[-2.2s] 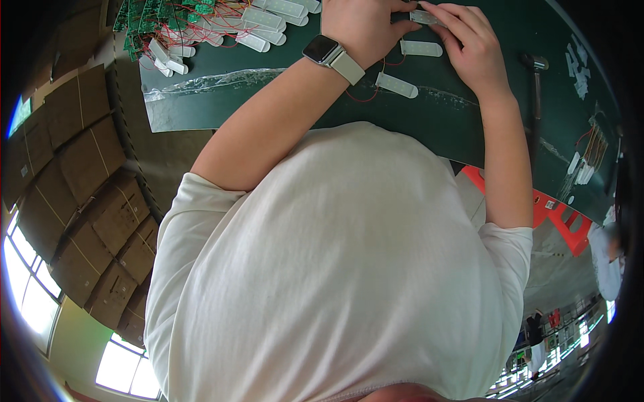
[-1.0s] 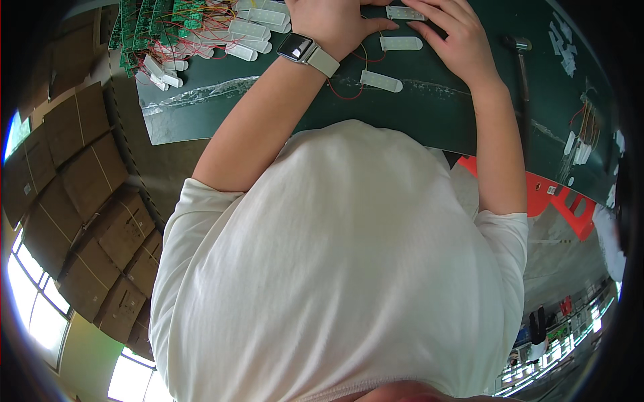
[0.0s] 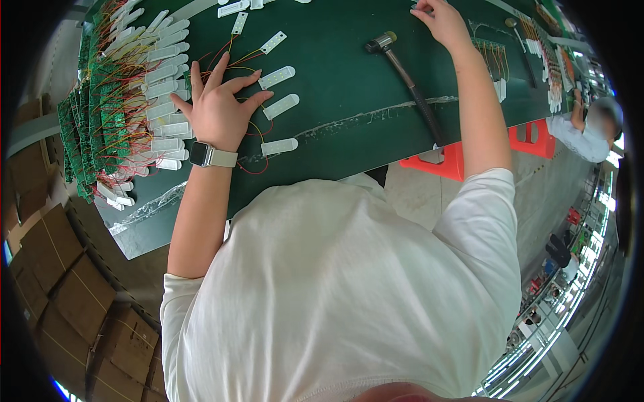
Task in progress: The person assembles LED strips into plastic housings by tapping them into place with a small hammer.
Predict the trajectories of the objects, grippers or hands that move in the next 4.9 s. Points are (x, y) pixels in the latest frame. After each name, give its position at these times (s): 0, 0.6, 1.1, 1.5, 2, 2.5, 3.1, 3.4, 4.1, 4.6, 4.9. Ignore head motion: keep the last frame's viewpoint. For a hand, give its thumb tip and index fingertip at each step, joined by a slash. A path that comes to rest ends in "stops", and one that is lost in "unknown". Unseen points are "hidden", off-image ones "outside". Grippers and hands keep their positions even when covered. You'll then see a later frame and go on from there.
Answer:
small hammer: (406, 78) (406, 78) (406, 78) (406, 78) (406, 78) (406, 78) (406, 78) (406, 78) (359, 76) (294, 96) (313, 88)
translucent plastic cover: hidden hidden (423, 2) (316, 53) (315, 68) (273, 80) stops
right hand: (415, 12)/(422, 10) (422, 12)/(429, 7) (420, 11)/(416, 2) (334, 43)/(330, 31) (334, 68)/(332, 55) (295, 78)/(291, 64) (294, 77)/(289, 64) (309, 70)/(304, 46) (381, 91)/(371, 91) (331, 101)/(332, 92) (348, 89)/(349, 83)

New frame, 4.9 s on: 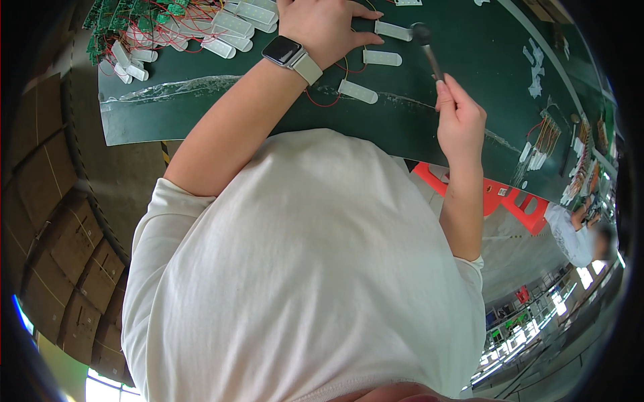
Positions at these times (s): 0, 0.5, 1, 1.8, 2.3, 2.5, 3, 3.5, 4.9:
small hammer: (433, 62) (498, 86) (499, 67) stops
green circuit board with wires: hidden outside (298, 25) (292, 28) (290, 72) stops
wired white LED strip: hidden hidden outside (400, 7) (407, 8) (411, 10) (409, 13) stops
left hand: (373, 38)/(374, 11) (332, 34)/(334, 11) (300, 56)/(304, 30) (305, 61)/(306, 41) (317, 23)/outside (315, 12)/(314, 2) outside outside (370, 10)/(370, 4)
right hand: (443, 80)/(442, 75) (490, 98)/(498, 97) outside (410, 8)/(402, 3) (418, 14)/(408, 7) (419, 10)/(412, 7) (420, 15)/(409, 7) (418, 22)/(408, 9) (417, 23)/(409, 9)

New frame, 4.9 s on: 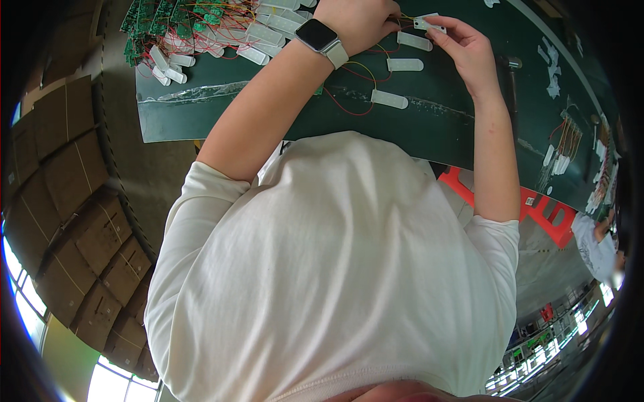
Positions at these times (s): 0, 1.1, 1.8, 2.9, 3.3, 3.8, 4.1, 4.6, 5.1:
wired white LED strip: (429, 24) (428, 7) (427, 16) (433, 29) (431, 27) (429, 25) (414, 15) (411, 11) (408, 9)
white plastic housing: hidden outside (423, 26) (437, 34) (431, 30) (430, 28) (414, 18) (414, 13) (409, 10)
left hand: (390, 20)/(390, 15) (396, 18)/outside (395, 22)/outside (417, 23)/(416, 16) (414, 17)/(411, 13) (411, 17)/(409, 14) (390, 10)/(387, 7) (390, 10)/(386, 8) (386, 6)/(380, 3)
right hand: (435, 31)/(427, 18) (472, 9)/(474, 1) (434, 29)/(436, 14) (437, 37)/(443, 32) (438, 40)/(443, 34) (436, 38)/(442, 31) (427, 24)/(426, 16) (422, 18)/(424, 11) (423, 18)/(425, 11)

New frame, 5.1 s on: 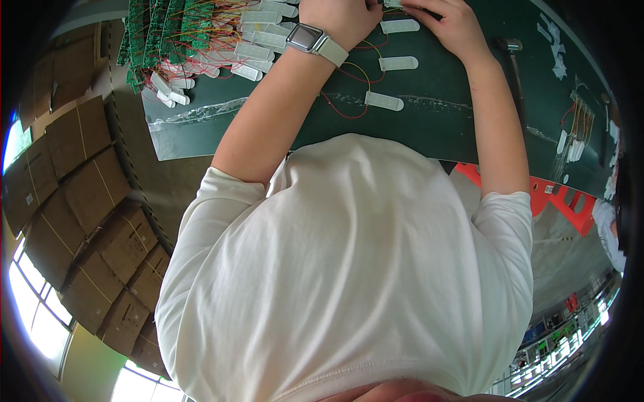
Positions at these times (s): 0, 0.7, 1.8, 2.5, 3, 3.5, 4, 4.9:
left hand: (371, 3)/(365, 1) outside outside (382, 4)/outside (381, 5)/outside (379, 1)/outside (381, 5)/outside (385, 7)/outside
right hand: (411, 10)/(412, 2) (412, 4)/outside stops

